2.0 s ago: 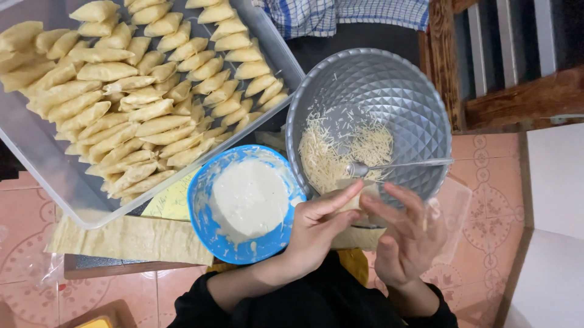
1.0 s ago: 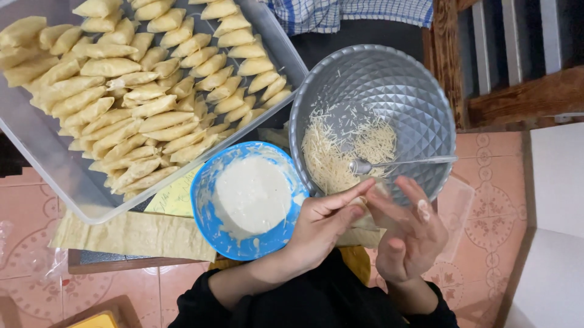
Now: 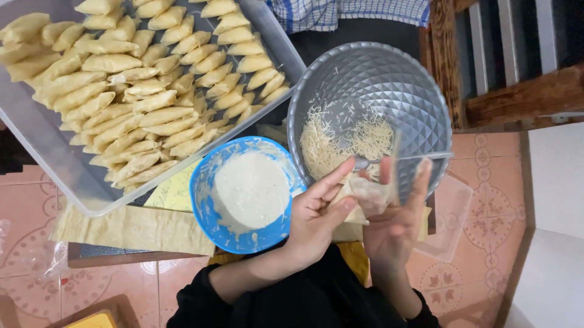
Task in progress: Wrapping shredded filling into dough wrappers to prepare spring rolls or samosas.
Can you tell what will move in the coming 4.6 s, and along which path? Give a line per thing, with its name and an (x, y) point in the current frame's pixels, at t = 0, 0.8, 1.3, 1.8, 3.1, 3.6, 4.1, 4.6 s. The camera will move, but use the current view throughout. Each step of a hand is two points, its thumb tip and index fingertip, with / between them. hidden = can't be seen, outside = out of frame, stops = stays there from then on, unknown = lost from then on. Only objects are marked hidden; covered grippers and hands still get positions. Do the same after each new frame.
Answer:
dough wrapper samosa: (360, 197) (343, 213) (342, 219) (195, 216) (260, 250) (265, 249) (266, 243) (260, 226)
left hand: (351, 202)/(347, 161) (344, 211)/(350, 157) (316, 240)/(320, 239) (189, 223)/(201, 202) (237, 260)/(249, 231) (233, 254)/(257, 223) (246, 236)/(262, 232) (266, 243)/(257, 203)
right hand: (399, 227)/(436, 181) (370, 239)/(383, 214) (346, 222)/(356, 198) (270, 205)/(243, 199) (258, 240)/(262, 192) (284, 243)/(311, 190) (287, 243)/(290, 198) (292, 216)/(287, 200)

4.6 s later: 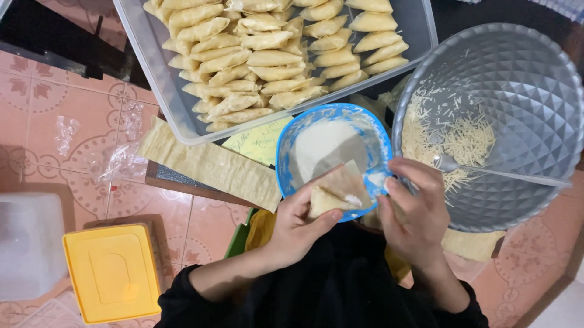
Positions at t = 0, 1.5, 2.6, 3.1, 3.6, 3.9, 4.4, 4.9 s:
dough wrapper samosa: (336, 194) (323, 183) (319, 194) (330, 203) (325, 199) (317, 195) hidden hidden
left hand: (339, 213)/(339, 170) (324, 199)/(330, 171) (312, 190)/(307, 136) (298, 197)/(320, 141) (333, 213)/(335, 195) (326, 206)/(329, 188) unknown
right hand: (375, 195)/(387, 178) (385, 195)/(358, 193) (354, 200)/(364, 190) (363, 207)/(368, 200) (364, 204)/(377, 182) (348, 207)/(361, 192) (398, 193)/(409, 185) (420, 217)/(443, 219)

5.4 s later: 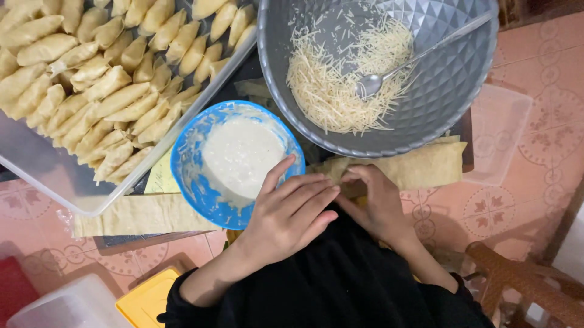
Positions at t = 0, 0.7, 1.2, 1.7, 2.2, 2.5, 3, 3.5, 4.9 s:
dough wrapper samosa: hidden (403, 169) (403, 170) (404, 167) (399, 174) (562, 178) (361, 213) (339, 200) (351, 203)
left hand: (336, 219)/(333, 190) (343, 220)/(349, 198) (335, 219)/(334, 198) (318, 214)/(321, 198) (321, 214)/(330, 197) (330, 214)/(333, 191) (345, 180)/(367, 176) (321, 203)/(331, 164) (313, 197)/(309, 144)
right hand: (337, 193)/(348, 172) (360, 180)/(364, 166) (350, 189)/(363, 171) (341, 189)/(352, 172) (390, 182)/(405, 171) outside (421, 305)/(438, 303) (376, 165)/(391, 123) (363, 188)/(383, 142)

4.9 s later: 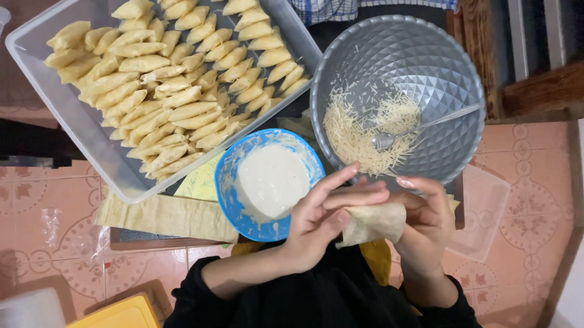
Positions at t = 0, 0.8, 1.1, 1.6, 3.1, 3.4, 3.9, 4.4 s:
dough wrapper samosa: (372, 223) (355, 199) (364, 226) (333, 192) (344, 162) (376, 160) (380, 156) (390, 165)
metal spoon: (425, 125) (425, 125) (425, 125) (415, 133) (434, 142) (433, 149) (464, 134) (392, 89)
left hand: (347, 208)/(350, 166) (334, 188)/(355, 175) (346, 231)/(365, 202) (317, 212)/(327, 178) (330, 171)/(333, 143) (363, 169)/(363, 138) (367, 165)/(368, 133) (368, 175)/(375, 156)
right hand: (379, 216)/(400, 180) (392, 213)/(421, 198) (393, 205)/(416, 175) (439, 131)/(435, 113) (455, 150)/(462, 133) (455, 162)/(466, 149) (479, 161)/(494, 153) (419, 161)/(437, 139)

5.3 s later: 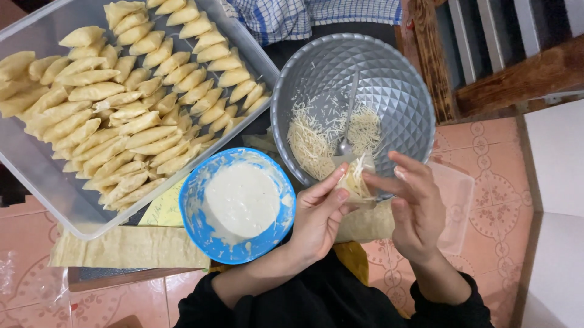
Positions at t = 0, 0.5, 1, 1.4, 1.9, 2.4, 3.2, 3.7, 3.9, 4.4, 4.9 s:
dough wrapper samosa: (356, 180) (357, 177) (353, 219) (356, 183) (408, 160) (355, 168) (369, 202) (353, 216) (346, 202) (352, 180) (354, 175)
left hand: (342, 192)/(345, 166) (347, 180)/(354, 161) (348, 177)/(357, 159) (351, 183)/(358, 150) (359, 179)/(365, 166) (350, 175)/(365, 177) (370, 222)/(386, 201) (344, 194)/(367, 199) (335, 182)/(358, 183) (338, 168)/(357, 178) (359, 195)/(327, 149)
right hand: (393, 198)/(396, 169) (402, 192)/(411, 164) (370, 223)/(397, 206) (382, 199)/(414, 171) (403, 160)/(432, 147) (399, 184)/(446, 155) (405, 224)/(405, 171) (395, 220)/(409, 171) (383, 240)/(405, 165) (371, 175)/(386, 129) (372, 175)/(403, 145)

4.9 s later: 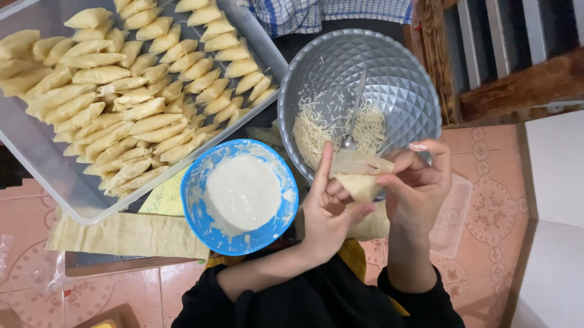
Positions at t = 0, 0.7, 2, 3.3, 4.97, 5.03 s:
dough wrapper samosa: (360, 176) (346, 172) (226, 228) (230, 226) hidden hidden
left hand: (364, 196)/(334, 148) (347, 197)/(343, 164) (228, 243)/(239, 213) (234, 237)/(220, 182) (102, 75)/(105, 50) (153, 108)/(158, 84)
right hand: (379, 176)/(411, 149) (365, 185)/(399, 155) (288, 202)/(259, 212) (248, 250)/(245, 246) (318, 231)/(331, 209) (320, 228)/(332, 213)

